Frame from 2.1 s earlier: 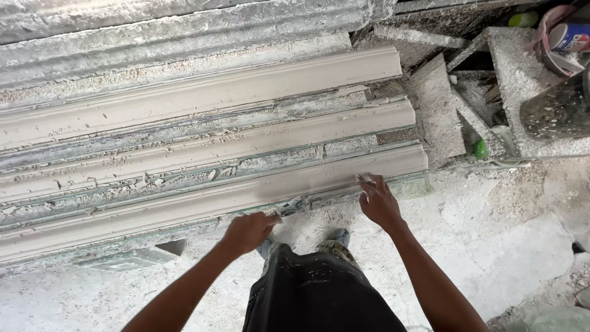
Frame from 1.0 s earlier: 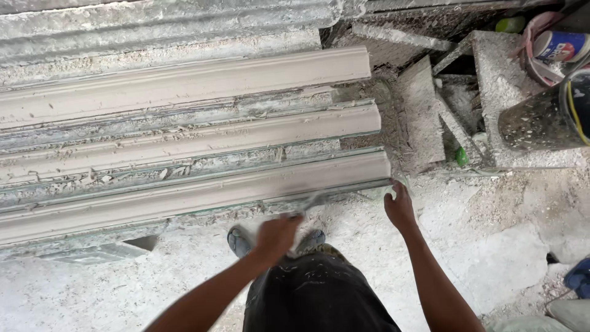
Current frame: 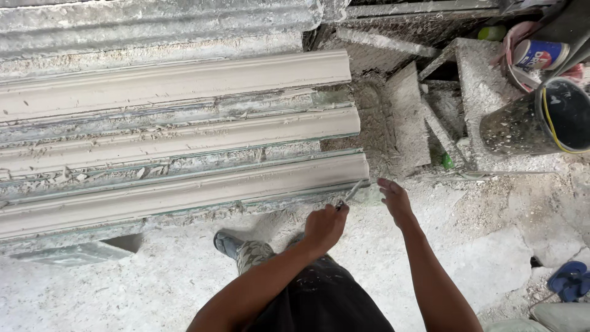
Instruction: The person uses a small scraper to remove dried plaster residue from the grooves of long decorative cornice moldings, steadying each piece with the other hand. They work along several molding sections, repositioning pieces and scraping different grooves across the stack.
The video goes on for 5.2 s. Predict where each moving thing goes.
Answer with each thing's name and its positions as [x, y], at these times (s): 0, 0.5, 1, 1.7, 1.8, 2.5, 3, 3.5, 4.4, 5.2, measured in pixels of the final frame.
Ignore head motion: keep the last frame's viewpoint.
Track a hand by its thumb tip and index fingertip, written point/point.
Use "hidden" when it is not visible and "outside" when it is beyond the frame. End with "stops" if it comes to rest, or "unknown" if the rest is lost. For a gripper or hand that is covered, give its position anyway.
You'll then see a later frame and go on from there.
small metal scraper knife: [348, 196] [362, 195] [237, 201] [226, 206] [231, 205] [232, 207] [238, 204] [243, 203] [252, 205] [271, 196]
left hand: [351, 213]/[352, 208] [352, 215]/[348, 211] [230, 220]/[225, 201] [205, 217]/[220, 204] [210, 217]/[225, 207] [215, 221]/[227, 208] [215, 219]/[229, 206] [221, 217]/[232, 204] [229, 223]/[243, 207] [245, 208]/[258, 197]
right hand: [382, 183]/[374, 175] [387, 192]/[367, 187] [392, 171]/[371, 163] [367, 191]/[353, 182] [359, 190]/[350, 179] [360, 195]/[354, 190] [360, 197]/[352, 188] [360, 196]/[352, 187] stops

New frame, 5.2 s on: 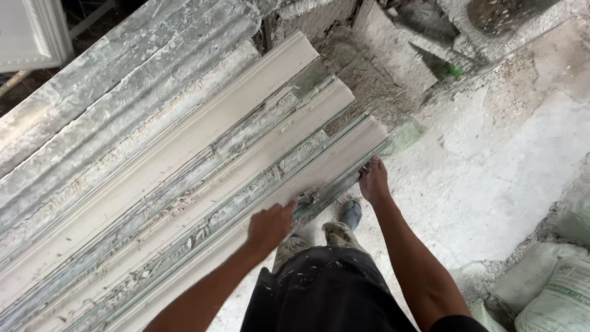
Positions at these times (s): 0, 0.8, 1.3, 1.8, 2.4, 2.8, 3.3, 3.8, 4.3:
small metal scraper knife: [301, 201] [355, 163] [376, 148] [373, 163] [261, 307] outside outside outside outside
left hand: [284, 224]/[289, 208] [338, 184]/[346, 164] [364, 163]/[370, 147] [360, 183]/[363, 163] [277, 312]/[274, 315] outside outside outside outside
right hand: [376, 152]/[365, 149] [367, 157]/[361, 150] [369, 154]/[358, 152] [378, 180]/[383, 150] [313, 248]/[323, 242] outside outside outside outside

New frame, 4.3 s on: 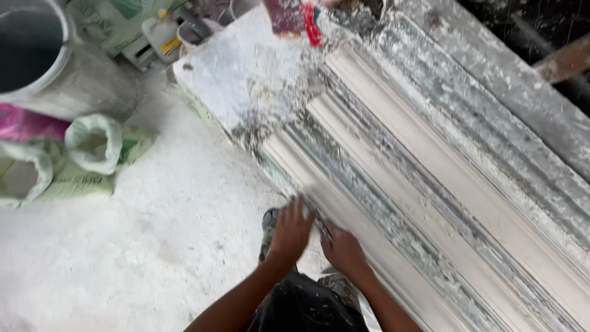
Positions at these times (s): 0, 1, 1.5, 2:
small metal scraper knife: [319, 220] [304, 215] [273, 192] [282, 183]
left hand: [305, 232]/[316, 209] [288, 198]/[290, 190] [277, 214]/[281, 215] [270, 186]/[284, 177]
right hand: [326, 235]/[327, 221] [297, 216]/[299, 196] [267, 234]/[280, 203] [351, 296]/[374, 307]

